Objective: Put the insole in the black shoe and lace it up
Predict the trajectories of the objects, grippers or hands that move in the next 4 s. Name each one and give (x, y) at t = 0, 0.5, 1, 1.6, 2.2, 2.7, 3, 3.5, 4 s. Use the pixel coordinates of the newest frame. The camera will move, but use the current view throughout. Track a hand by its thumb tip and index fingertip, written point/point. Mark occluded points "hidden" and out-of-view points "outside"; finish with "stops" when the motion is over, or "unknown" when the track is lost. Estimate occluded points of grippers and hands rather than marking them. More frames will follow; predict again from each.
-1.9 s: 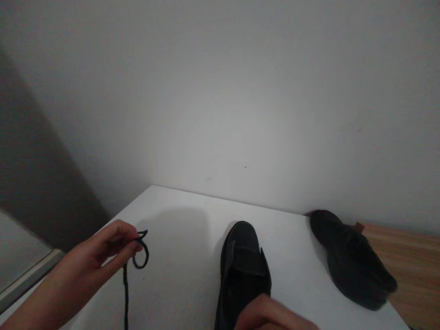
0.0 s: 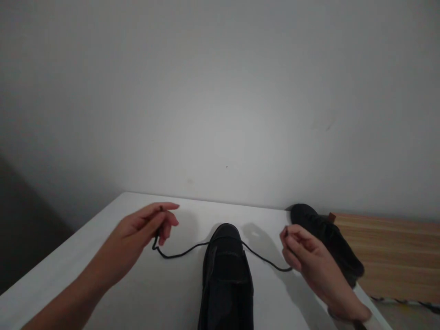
black shoelace: (221, 240) (226, 238) (226, 239) (228, 238) (233, 247) (230, 240) stops
left hand: (167, 211)/(175, 211) (203, 251)/(210, 256) (209, 250)/(216, 252) (216, 249)/(220, 245) (217, 253)/(221, 259) (217, 252)/(218, 255) (229, 231)/(230, 234) (233, 219)/(227, 214) (216, 228)/(215, 230)
right hand: (288, 236)/(283, 237) (253, 254)/(253, 258) (254, 258)/(251, 262) (251, 260)/(242, 258) (240, 256)/(240, 262) (242, 248)/(237, 256) (235, 227)/(233, 229) (233, 230)/(236, 226) (245, 222)/(245, 223)

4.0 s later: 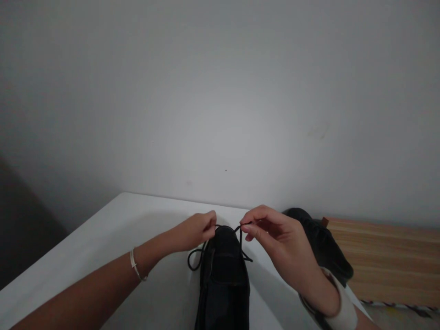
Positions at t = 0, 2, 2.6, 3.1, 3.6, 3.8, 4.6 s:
black shoelace: (230, 241) (318, 161) (234, 251) (225, 251) (228, 251) (228, 252) (234, 254)
left hand: (214, 229)/(213, 231) (330, 212)/(329, 209) (151, 156)/(154, 152) (131, 199)/(134, 204) (199, 252)/(201, 259) (204, 258)/(206, 264) (225, 265)/(221, 265)

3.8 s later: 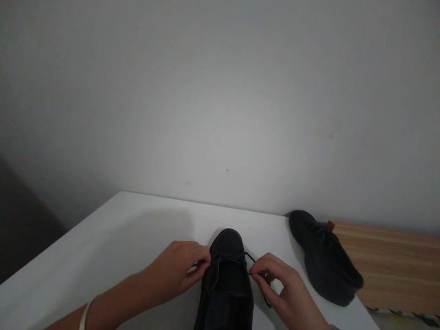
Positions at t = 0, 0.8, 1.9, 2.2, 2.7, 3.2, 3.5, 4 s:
black shoelace: (230, 258) (236, 260) (249, 287) (249, 286) (274, 272) (270, 273) (242, 268) (241, 271)
left hand: (204, 264)/(207, 270) (227, 272)/(223, 271) (243, 179)/(244, 192) (232, 168)/(232, 178) (316, 221)/(313, 249) (308, 229)/(336, 247) (229, 193)/(236, 206) (228, 202)/(236, 214)
right hand: (254, 271)/(251, 281) (249, 279)/(241, 265) (317, 207)/(312, 210) (344, 192)/(336, 192) (317, 203)/(314, 197) (281, 232)/(275, 223) (253, 225)/(252, 232) (272, 219)/(269, 223)

